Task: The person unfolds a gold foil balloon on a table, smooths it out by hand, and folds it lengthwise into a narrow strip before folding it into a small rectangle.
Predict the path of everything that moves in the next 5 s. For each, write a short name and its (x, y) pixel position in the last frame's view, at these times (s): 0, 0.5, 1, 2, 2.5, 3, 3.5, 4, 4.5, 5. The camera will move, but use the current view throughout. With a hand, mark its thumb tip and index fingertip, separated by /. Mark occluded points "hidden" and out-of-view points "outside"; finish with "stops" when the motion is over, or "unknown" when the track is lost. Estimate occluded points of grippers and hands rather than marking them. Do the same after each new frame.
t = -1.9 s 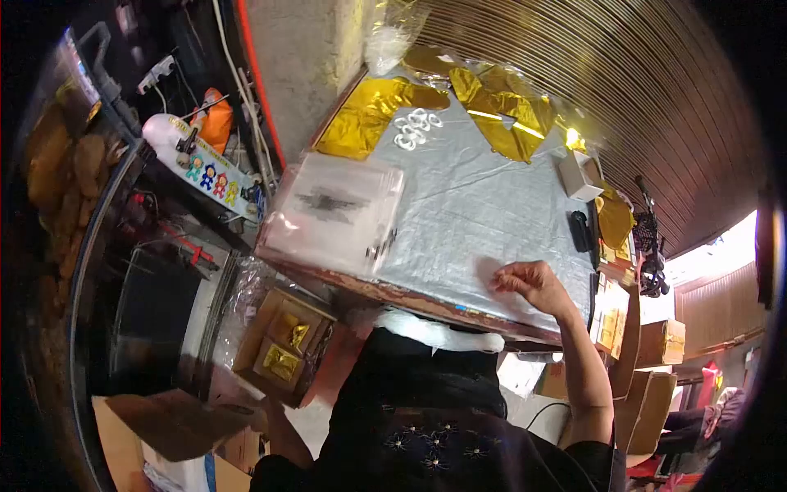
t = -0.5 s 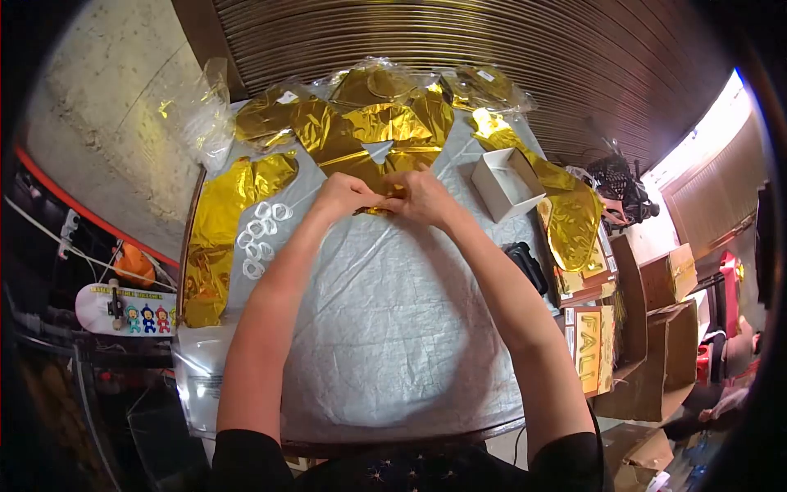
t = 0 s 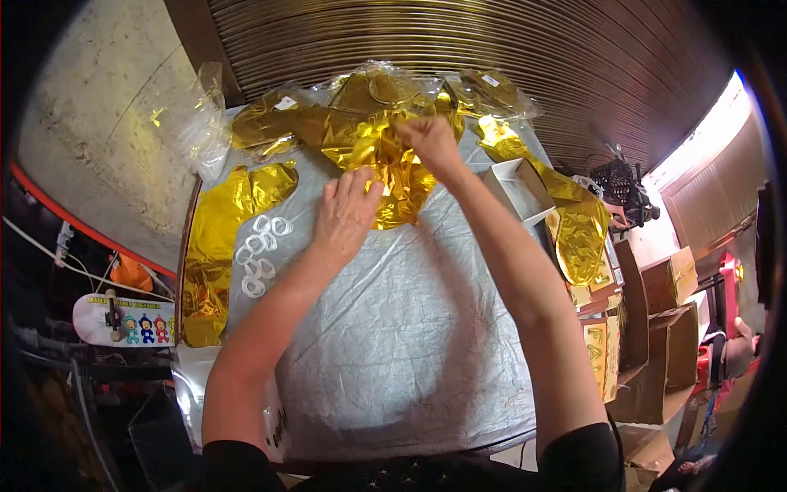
gold foil letter A balloon: (379, 133) (389, 119) (388, 66) (410, 315) (399, 325) (378, 324) stops
gold foil letter L balloon: (221, 224) (221, 224) (221, 224) (221, 224) (221, 224) (224, 229) (231, 234) (224, 240) (221, 247) (223, 249)
left hand: (371, 210)/(377, 190) (403, 191)/(402, 183) (408, 166)/(405, 146) (291, 170)/(292, 195) (349, 351)/(332, 314) (204, 329)/(197, 313) (193, 308)/(193, 306) (190, 301)/(191, 303) (184, 346)/(173, 317) (188, 324)/(181, 323)
right hand: (394, 127)/(397, 134) (395, 66)/(403, 73) outside/(414, 5) (443, 409)/(438, 394) (414, 404)/(422, 364) (404, 387)/(409, 351) (227, 299)/(213, 282) (204, 304)/(191, 296) (203, 272)/(205, 277) (202, 280)/(200, 276)

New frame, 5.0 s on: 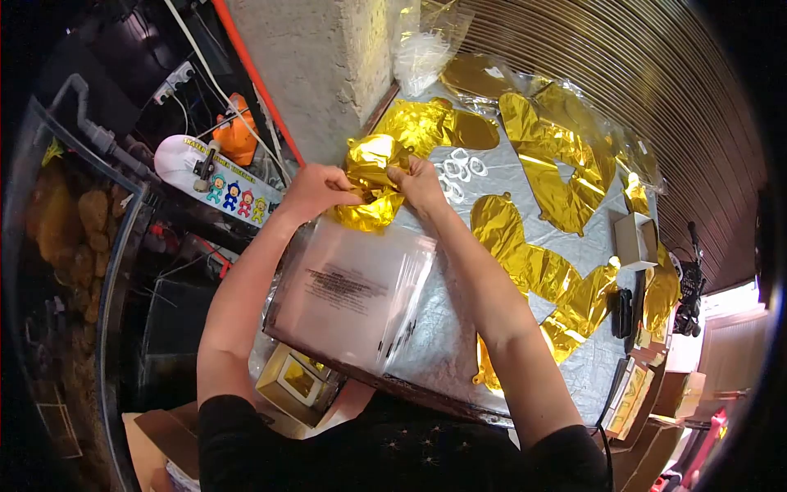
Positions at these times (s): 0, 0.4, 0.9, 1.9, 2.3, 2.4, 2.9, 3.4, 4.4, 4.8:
gold foil letter L balloon: (385, 157) (383, 157) (385, 151) (412, 97) (492, 57) (515, 60) (540, 259) (546, 282) (542, 287) (552, 281)
left hand: (355, 201)/(345, 198) (355, 183)/(349, 192) (369, 177)/(359, 172) (413, 146)/(416, 142) (434, 135)/(434, 121) (448, 123)/(436, 120) (541, 150)/(568, 185) (564, 166)/(563, 153) (563, 162)/(564, 152) (516, 263)/(517, 235)
right hand: (385, 171)/(382, 166) (385, 173)/(383, 168) (372, 177)/(373, 161) (423, 64)/(420, 76) outside/(553, 4) outside (583, 357)/(569, 346) (536, 383)/(527, 367) (536, 382)/(531, 362) (560, 348)/(555, 335)

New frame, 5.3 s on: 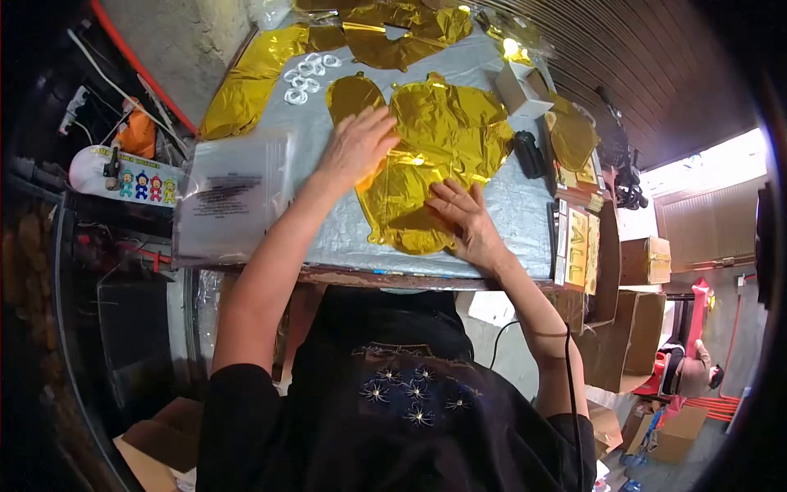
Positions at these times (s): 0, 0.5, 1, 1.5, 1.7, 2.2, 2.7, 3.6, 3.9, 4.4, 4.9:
left hand: (390, 140)/(388, 117) (385, 169)/(374, 135) (384, 171)/(371, 137) (395, 167)/(391, 143) (396, 167)/(391, 143) (396, 169)/(392, 144) (391, 166)/(393, 138) (389, 167)/(392, 142) (389, 169)/(391, 142) (390, 168)/(387, 140) (398, 156)/(401, 135)
right hand: (447, 224)/(431, 200) (424, 189)/(430, 155) (420, 186)/(429, 152) (419, 186)/(427, 153) (424, 185)/(433, 153) (426, 186)/(437, 156) stops

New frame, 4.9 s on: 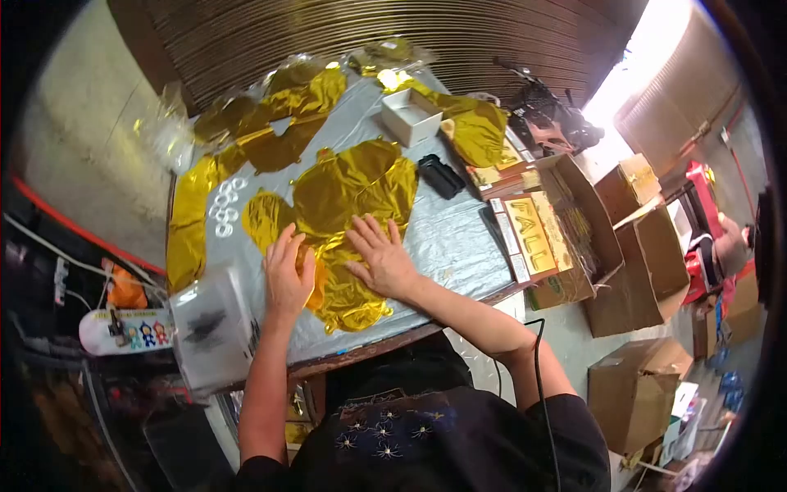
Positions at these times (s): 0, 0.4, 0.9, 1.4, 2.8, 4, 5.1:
gold foil letter balloon with valve tab: (471, 121) (471, 121) (471, 115) (466, 110) (457, 73) (541, 89) (303, 112)
left hand: (310, 251)/(304, 233) (453, 177)/(457, 170) (472, 142)/(468, 138) (473, 127)/(460, 121) (468, 95)/(460, 82) (435, 66)/(435, 71) unknown
right hand: (349, 264)/(351, 229) (475, 181)/(478, 162) (533, 152)/(531, 141) (493, 125)/(487, 116) (471, 54)/(472, 56) outside unknown

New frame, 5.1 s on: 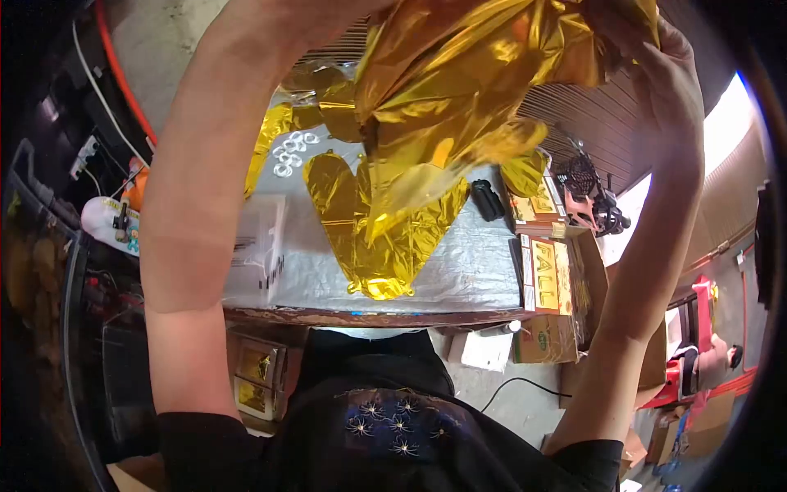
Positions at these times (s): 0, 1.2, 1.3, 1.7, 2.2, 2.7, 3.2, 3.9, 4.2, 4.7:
gold foil letter balloon with valve tab: (455, 92) (404, 199) (404, 201) (395, 203) stops
left hand: outside (363, 245)/(382, 242) (375, 258)/(383, 253) (376, 263)/(378, 270) (350, 212)/(351, 199) stops
right hand: (600, 20)/(592, 2) (427, 128)/(430, 135) (427, 132)/(432, 133) (386, 219)/(391, 191) (390, 228)/(399, 201) (388, 229)/(396, 201) unknown

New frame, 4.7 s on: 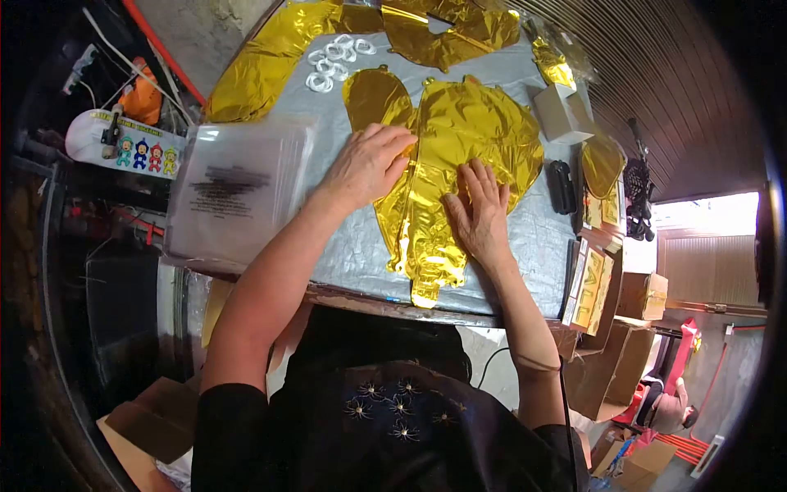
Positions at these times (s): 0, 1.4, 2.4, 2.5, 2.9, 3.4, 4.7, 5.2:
left hand: (404, 160)/(412, 139) (417, 179)/(420, 149) (415, 179)/(417, 153) (415, 177)/(416, 151) (409, 167)/(411, 144) (413, 170)/(414, 144) (412, 197)/(411, 153) (392, 187)/(367, 158)

